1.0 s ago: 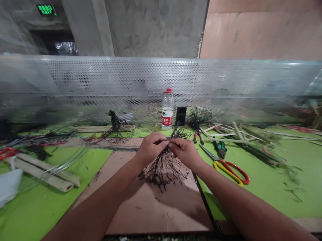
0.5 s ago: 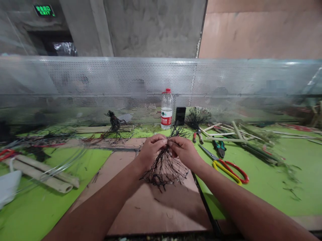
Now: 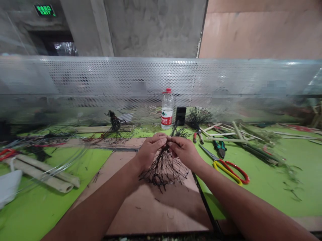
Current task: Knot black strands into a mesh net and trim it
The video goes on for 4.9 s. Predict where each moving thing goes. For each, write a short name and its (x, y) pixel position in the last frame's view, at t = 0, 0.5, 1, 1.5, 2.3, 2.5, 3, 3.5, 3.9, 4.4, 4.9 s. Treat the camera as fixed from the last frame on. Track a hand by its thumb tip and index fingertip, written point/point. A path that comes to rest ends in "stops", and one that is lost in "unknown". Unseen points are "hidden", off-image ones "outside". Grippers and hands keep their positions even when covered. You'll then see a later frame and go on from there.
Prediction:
left hand: (165, 142)/(169, 139) (165, 145)/(175, 138) (169, 144)/(168, 143) (170, 144)/(170, 141) (165, 140)/(165, 142) (164, 139)/(164, 141) (163, 138)/(163, 143) (164, 139)/(165, 142) stops
right hand: (170, 143)/(169, 149) (171, 142)/(175, 151) (170, 143)/(171, 150) (171, 144)/(173, 152) (169, 142)/(168, 146) (169, 141)/(169, 144) (168, 142)/(167, 144) (173, 138)/(170, 136) stops

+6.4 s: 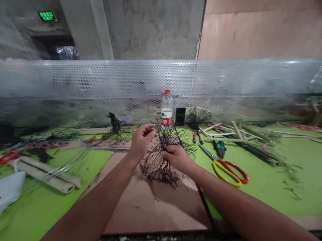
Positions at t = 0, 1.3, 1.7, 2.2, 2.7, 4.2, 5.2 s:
left hand: (156, 132)/(155, 126) (149, 124)/(149, 117) (157, 139)/(160, 135) (165, 143)/(164, 139) (162, 139)/(160, 145) (151, 135)/(148, 138) (166, 143)/(163, 152)
right hand: (162, 153)/(172, 158) (162, 150)/(170, 156) (167, 145)/(175, 152) (171, 141)/(177, 148) (169, 143)/(176, 150) (167, 147)/(172, 154) (168, 145)/(170, 151)

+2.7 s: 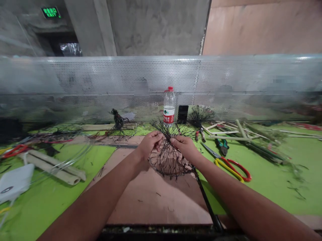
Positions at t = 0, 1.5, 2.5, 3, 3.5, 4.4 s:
reddish-brown cord: (95, 137) (95, 137) (95, 137) (95, 137) (95, 137) (103, 131)
left hand: (164, 136)/(162, 142) (154, 131)/(150, 134) (168, 139)/(166, 148) (140, 133)/(139, 134) (131, 134)/(128, 135) (102, 126)/(101, 128)
right hand: (171, 140)/(178, 147) (169, 144)/(174, 151) (170, 142)/(172, 147) (181, 132)/(183, 129) (174, 140)/(172, 141) (169, 147)/(165, 148)

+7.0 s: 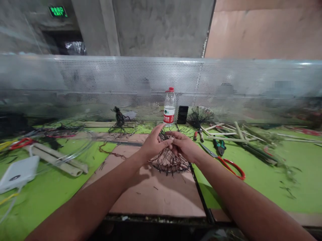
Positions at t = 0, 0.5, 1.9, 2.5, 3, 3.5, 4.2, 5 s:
black strand mesh net: (169, 152) (165, 157) (164, 154) stops
reddish-brown cord: (115, 153) (106, 158) (128, 156) (136, 153) (121, 155) (104, 158) (128, 157) (139, 155)
left hand: (171, 140)/(166, 124) (171, 144)/(170, 131) unknown
right hand: (169, 140)/(165, 133) (169, 142)/(165, 139) (192, 139)/(188, 135) (156, 160)/(151, 145) (163, 145)/(164, 151) (165, 150)/(167, 154) (185, 154)/(181, 147) (156, 163)/(161, 167)

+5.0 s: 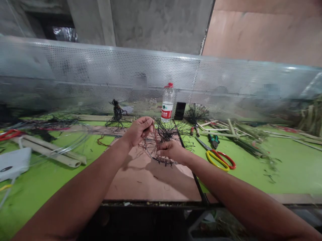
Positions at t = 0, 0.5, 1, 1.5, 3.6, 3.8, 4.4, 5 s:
red and yellow scissors: (215, 157) (215, 157) (215, 157) (215, 157) (186, 178) (187, 176) (234, 165) (235, 165)
reddish-brown cord: (143, 143) (131, 145) (130, 146) (106, 144) (105, 143) (106, 143) (119, 146) (105, 110)
left hand: (152, 120)/(153, 124) (147, 128)/(144, 131) (142, 126)/(144, 122) (170, 141)/(165, 147) (163, 144)/(172, 128) (163, 144)/(172, 129) (129, 148)/(132, 141) (113, 104)/(107, 107)
right hand: (157, 153)/(161, 157) (190, 141)/(194, 145) (201, 131)/(203, 136) (215, 126)/(217, 129) (188, 158)/(172, 171) (184, 157)/(172, 169) (229, 151)/(219, 154) (229, 153)/(221, 156)

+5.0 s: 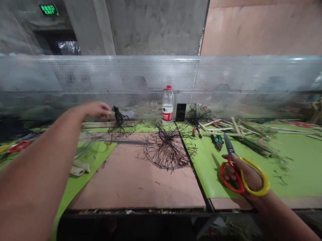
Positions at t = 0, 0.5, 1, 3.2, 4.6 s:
black strand mesh net: (168, 147) (168, 147) (170, 147) (169, 148) (166, 157)
red and yellow scissors: (239, 169) (233, 168) (227, 162) (233, 167) (233, 167)
reddish-brown cord: (105, 118) (100, 125) (95, 133) stops
left hand: (112, 111)/(108, 115) (131, 109)/(131, 108) (170, 153)/(168, 153) (166, 131)/(169, 124) (158, 129)/(159, 132)
right hand: (232, 155)/(224, 158) (221, 157)/(222, 168) (232, 165)/(224, 157) unknown

